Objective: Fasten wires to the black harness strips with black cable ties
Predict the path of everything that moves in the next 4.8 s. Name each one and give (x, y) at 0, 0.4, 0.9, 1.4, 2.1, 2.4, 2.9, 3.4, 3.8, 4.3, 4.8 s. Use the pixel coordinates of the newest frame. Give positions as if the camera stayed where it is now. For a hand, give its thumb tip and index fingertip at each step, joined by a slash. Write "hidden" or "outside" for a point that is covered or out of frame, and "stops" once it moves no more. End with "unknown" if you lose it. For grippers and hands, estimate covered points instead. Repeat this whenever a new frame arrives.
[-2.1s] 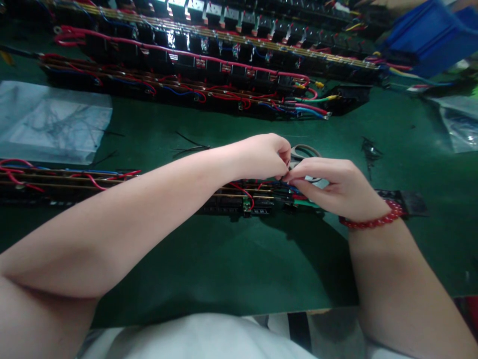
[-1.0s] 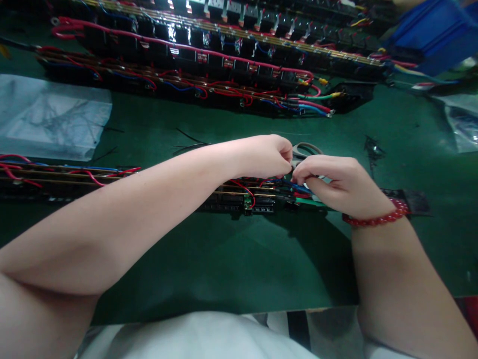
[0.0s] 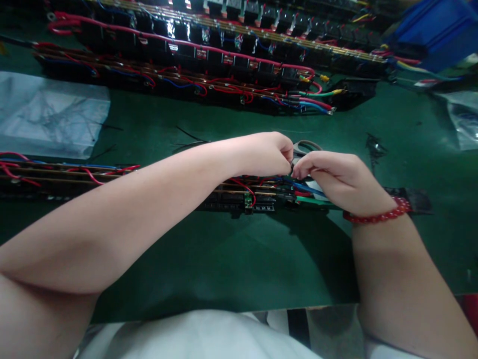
black-handled scissors: (299, 154) (299, 154) (299, 154) (302, 158) (306, 149) (320, 142) (327, 149) (329, 165) (335, 178) (335, 188) (334, 186)
left hand: (284, 174)/(285, 172) (278, 173)/(285, 172) (281, 170)/(286, 170) (286, 167)/(286, 169) (285, 157)/(286, 161) (285, 156)/(286, 160) (282, 158)/(283, 160) (277, 160)/(280, 162) (276, 162)/(278, 165) (281, 161)/(281, 164) (282, 163)/(285, 164)
right hand: (308, 171)/(300, 181) (307, 173)/(303, 182) (307, 174)/(301, 180) (298, 165)/(290, 157) (310, 161)/(309, 157) (301, 163)/(319, 154) (311, 170)/(327, 153) (320, 187)/(333, 174) (335, 201)/(351, 187) (340, 210)/(358, 197) (341, 210)/(352, 196)

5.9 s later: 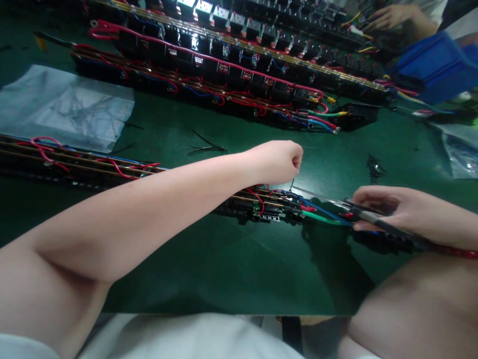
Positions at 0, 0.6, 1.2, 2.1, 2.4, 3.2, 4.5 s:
black-handled scissors: (350, 208) (345, 209) (341, 209) (315, 199) stops
right hand: (349, 228)/(350, 215) (341, 224)/(339, 212) (344, 229)/(344, 220) (318, 224)/(314, 199) (315, 224)/(313, 197) (310, 222)/(309, 195) (309, 216)/(316, 201)

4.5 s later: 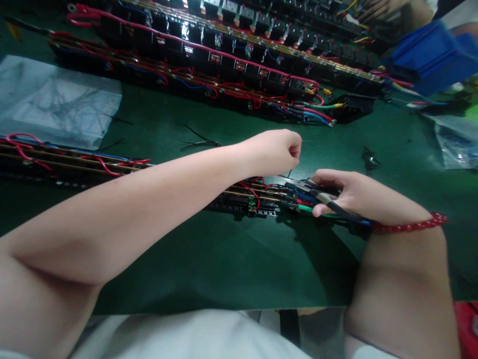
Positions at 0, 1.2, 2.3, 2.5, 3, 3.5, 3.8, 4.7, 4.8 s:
black-handled scissors: (309, 189) (302, 170) (300, 168) (301, 170) (299, 166) stops
left hand: (289, 159)/(292, 165) (284, 141)/(291, 142) (283, 136)/(289, 139) (283, 139)/(287, 145) (239, 137)/(245, 150) (209, 123)/(213, 132) (215, 121)/(223, 128) (211, 125)/(215, 131) (212, 126)/(216, 132)
right hand: (305, 210)/(312, 194) (309, 180)/(307, 167) (305, 177)/(304, 164) (305, 178)/(303, 165) (310, 176)/(307, 164) stops

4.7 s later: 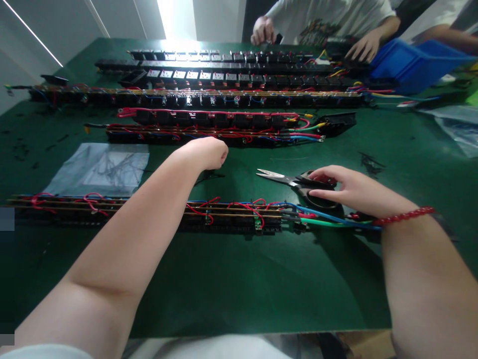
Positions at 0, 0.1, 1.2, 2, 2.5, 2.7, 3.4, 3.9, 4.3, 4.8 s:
left hand: (215, 163)/(219, 166) (216, 164)/(220, 167) (260, 179)/(265, 181) (286, 193)/(282, 192) (289, 206)/(281, 204) (287, 202)/(280, 203) (287, 199)/(284, 204) (286, 198)/(282, 206) (285, 197)/(287, 203) (286, 197)/(285, 202)
right hand: (308, 191)/(305, 180) (308, 191)/(305, 180) (298, 189)/(292, 180) (310, 178)/(310, 183) (345, 165)/(348, 165) (333, 163)/(333, 166) (295, 207)/(287, 207) (294, 208)/(287, 208) (294, 208)/(287, 210) (291, 207)/(291, 213)

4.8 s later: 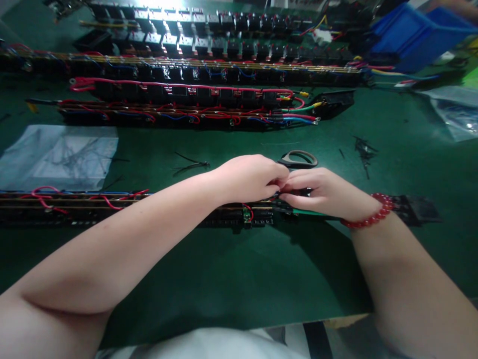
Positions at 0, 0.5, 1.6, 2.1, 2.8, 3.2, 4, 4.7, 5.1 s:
black wired harness strip: (219, 214) (219, 214) (216, 211) (209, 207) (197, 202) (180, 200) (182, 198) (190, 200) (192, 201)
left hand: (275, 186)/(275, 191) (275, 186)/(273, 192) (239, 186)/(225, 179) (200, 215)/(203, 183) (210, 214)/(208, 182) (211, 214)/(209, 177) (214, 219)/(208, 177) (218, 218)/(209, 184) (217, 218)/(207, 185)
right hand: (281, 197)/(280, 202) (281, 197)/(274, 199) (289, 181)/(286, 188) (291, 179)/(281, 180) (265, 182)/(261, 183) (222, 212)/(223, 190) (239, 215)/(231, 190) (230, 213)/(229, 180) (229, 210)/(223, 181)

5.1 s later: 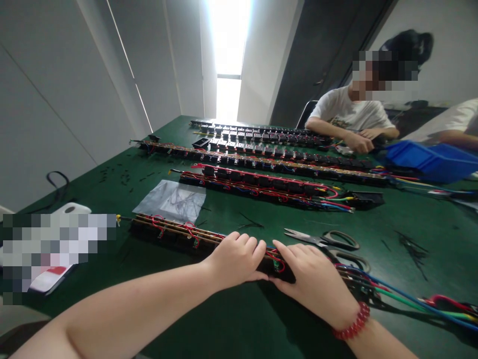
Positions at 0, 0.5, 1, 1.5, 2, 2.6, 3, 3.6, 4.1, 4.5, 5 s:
black wired harness strip: (243, 255) (242, 252) (240, 251) (241, 249) (266, 213) (286, 156) (267, 159) (267, 166) (263, 168) stops
left hand: (268, 278)/(260, 245) (267, 278)/(263, 241) (267, 274)/(258, 243) (267, 269)/(259, 238) (277, 288)/(269, 272) (265, 262)/(251, 263) (267, 263)/(254, 262) (268, 263)/(254, 262) (265, 259)/(251, 261) (262, 256)/(250, 261) (261, 255)/(250, 262)
right hand: (275, 274)/(273, 245) (277, 270)/(270, 239) (266, 266)/(273, 249) (265, 259)/(267, 238) (294, 228)/(297, 208) (306, 167)/(315, 153) (283, 164)/(288, 153) (275, 169)/(277, 166) (263, 187)/(264, 179) stops

